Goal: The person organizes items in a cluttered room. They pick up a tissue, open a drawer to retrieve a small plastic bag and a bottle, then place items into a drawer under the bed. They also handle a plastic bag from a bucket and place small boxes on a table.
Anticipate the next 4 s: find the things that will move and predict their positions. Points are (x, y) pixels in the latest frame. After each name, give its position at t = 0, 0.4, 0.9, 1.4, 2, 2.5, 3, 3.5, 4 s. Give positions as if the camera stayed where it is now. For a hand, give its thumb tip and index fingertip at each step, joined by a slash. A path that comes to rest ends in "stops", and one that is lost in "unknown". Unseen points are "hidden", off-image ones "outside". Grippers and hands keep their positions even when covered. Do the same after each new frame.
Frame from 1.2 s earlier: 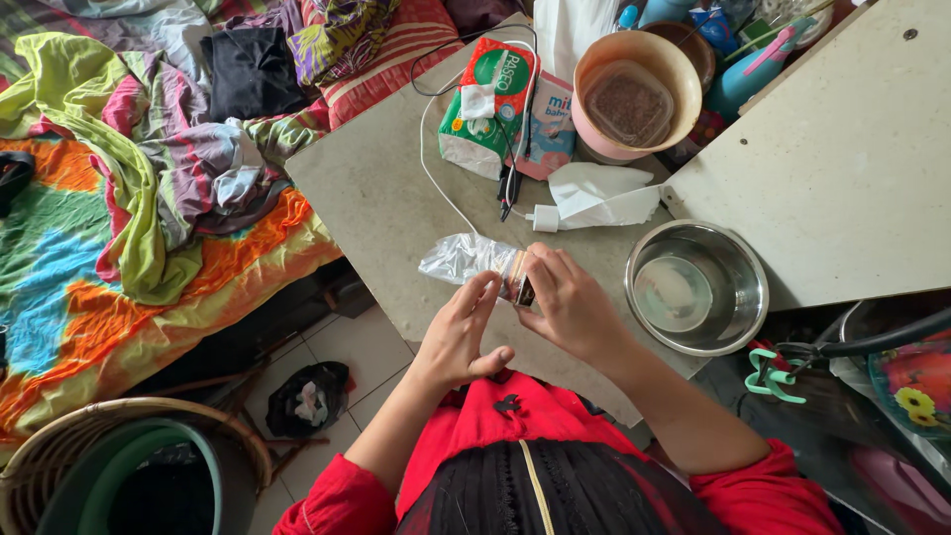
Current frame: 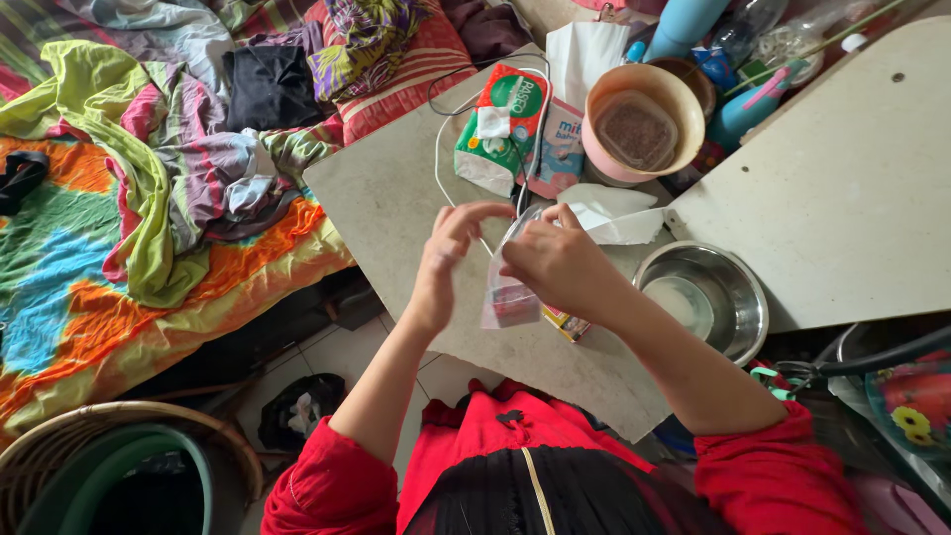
clear plastic bag: (510, 279) (479, 291) (509, 290) (511, 273) (529, 255) (547, 265) (543, 269) (543, 266) (525, 261)
yellow and red matchbox: (565, 322) hidden hidden hidden (554, 305) (558, 314) (565, 295) (576, 249) (558, 261)
blue and red matchbox: (514, 303) (479, 304) (505, 303) hidden hidden (535, 284) hidden hidden hidden
left hand: (455, 245)/(503, 213) (491, 262)/(492, 255) (517, 250)/(504, 260) (496, 260)/(497, 265) (535, 283)/(516, 269) (536, 267)/(523, 267) (543, 258)/(527, 259) (542, 264)/(535, 257) (535, 277)/(521, 263)
right hand: (500, 274)/(513, 264) (492, 285)/(503, 270) (527, 292)/(522, 283) (538, 298)/(528, 284) (546, 320)/(571, 282) (563, 329)/(571, 303) (581, 298)/(583, 292) (580, 259)/(596, 240) (562, 273)/(571, 249)

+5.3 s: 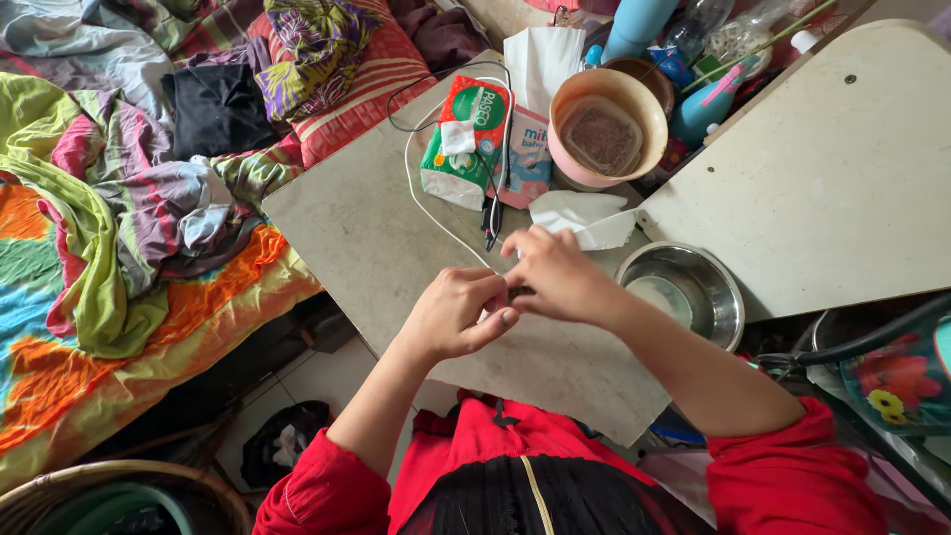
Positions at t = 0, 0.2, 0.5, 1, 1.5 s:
clear plastic bag: (495, 297) (487, 334) (489, 324) (492, 340) (482, 346)
yellow and red matchbox: hidden hidden (505, 318) (507, 336) (490, 345)
blue and red matchbox: hidden (472, 352) (460, 355) (469, 352) (449, 354)
left hand: (515, 313)/(494, 309) (517, 308)/(503, 295) (451, 310)/(454, 313) (479, 391)/(464, 375) (456, 373)/(453, 364)
right hand: (513, 306)/(506, 293) (505, 310)/(496, 298) (518, 297)/(518, 296) (535, 317)/(532, 313) (527, 326)/(519, 328)

